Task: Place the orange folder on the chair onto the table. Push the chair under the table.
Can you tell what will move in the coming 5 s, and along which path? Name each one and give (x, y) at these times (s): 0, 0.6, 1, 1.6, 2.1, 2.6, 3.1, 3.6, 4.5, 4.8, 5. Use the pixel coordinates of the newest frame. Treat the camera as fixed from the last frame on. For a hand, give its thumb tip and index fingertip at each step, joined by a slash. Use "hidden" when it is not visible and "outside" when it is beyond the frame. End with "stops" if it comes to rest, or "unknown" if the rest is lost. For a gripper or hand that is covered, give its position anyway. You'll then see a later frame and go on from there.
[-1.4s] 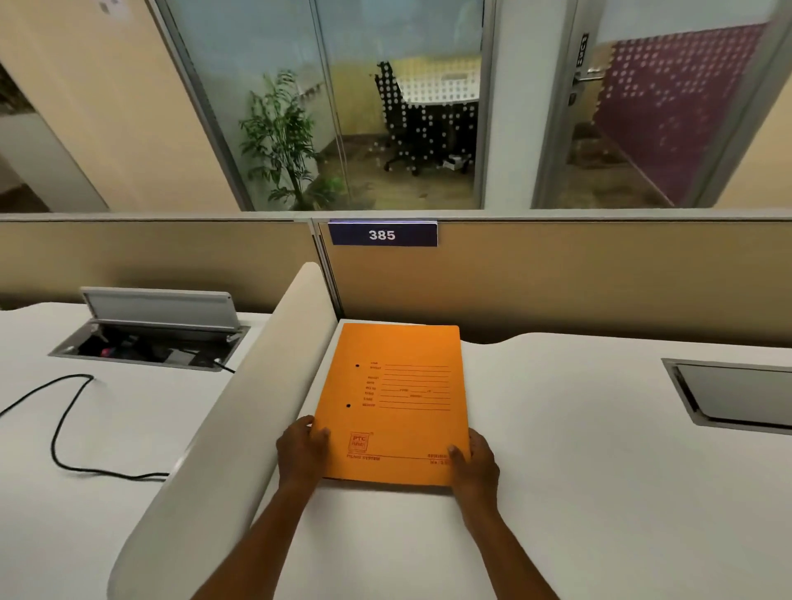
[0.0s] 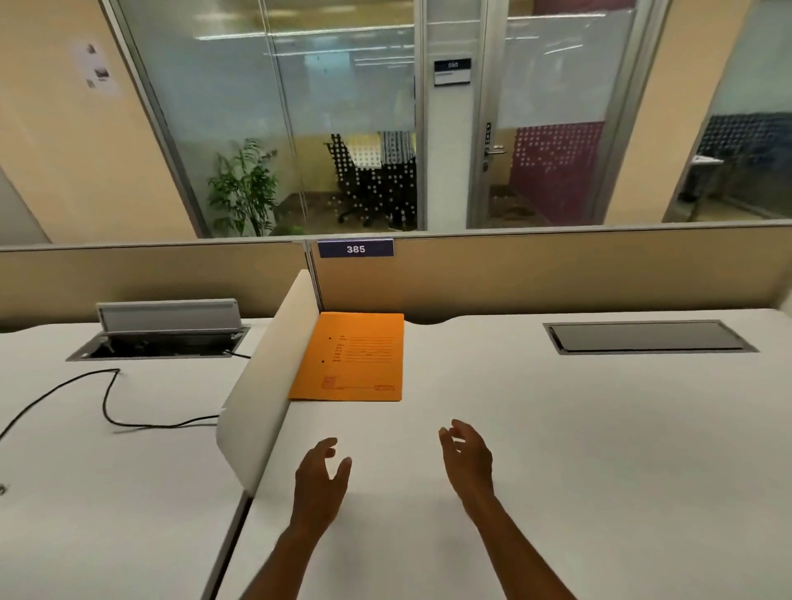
left hand: (348, 464)/(335, 444) outside outside unknown
right hand: (444, 431)/(453, 424) outside outside unknown

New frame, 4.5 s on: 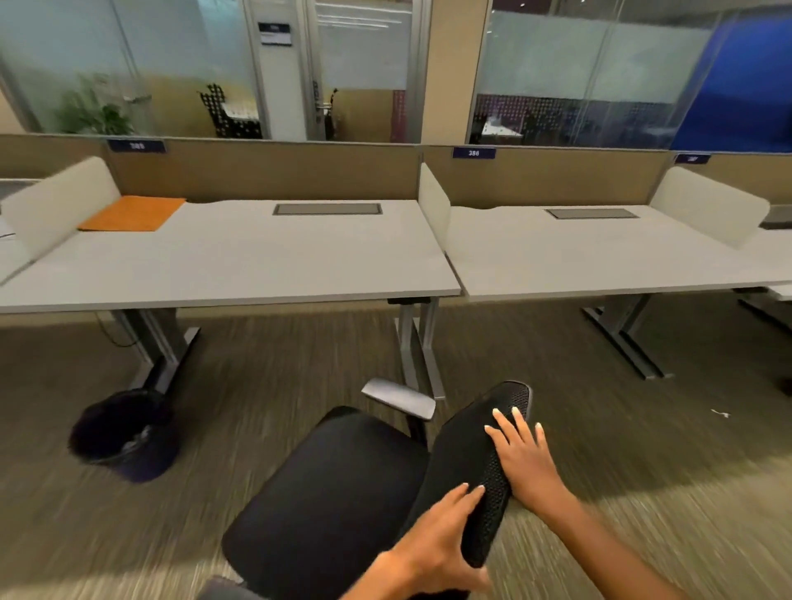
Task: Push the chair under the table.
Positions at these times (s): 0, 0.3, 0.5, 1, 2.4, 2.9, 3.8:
black mesh-back office chair: (402, 501) (350, 499) (316, 497) (267, 496) (247, 363) (241, 328) (225, 297)
left hand: (490, 575)/(480, 481) (364, 586)/(393, 496) (291, 579)/(314, 499) (190, 508)/(186, 510) (207, 350)/(183, 366) (213, 303)/(206, 306) (215, 282)/(206, 269)
right hand: (506, 459)/(488, 421) (435, 504)/(426, 444) (356, 535)/(367, 465) (245, 493)/(271, 478) (252, 338)/(264, 352) (249, 297)/(260, 305) (245, 277)/(270, 268)

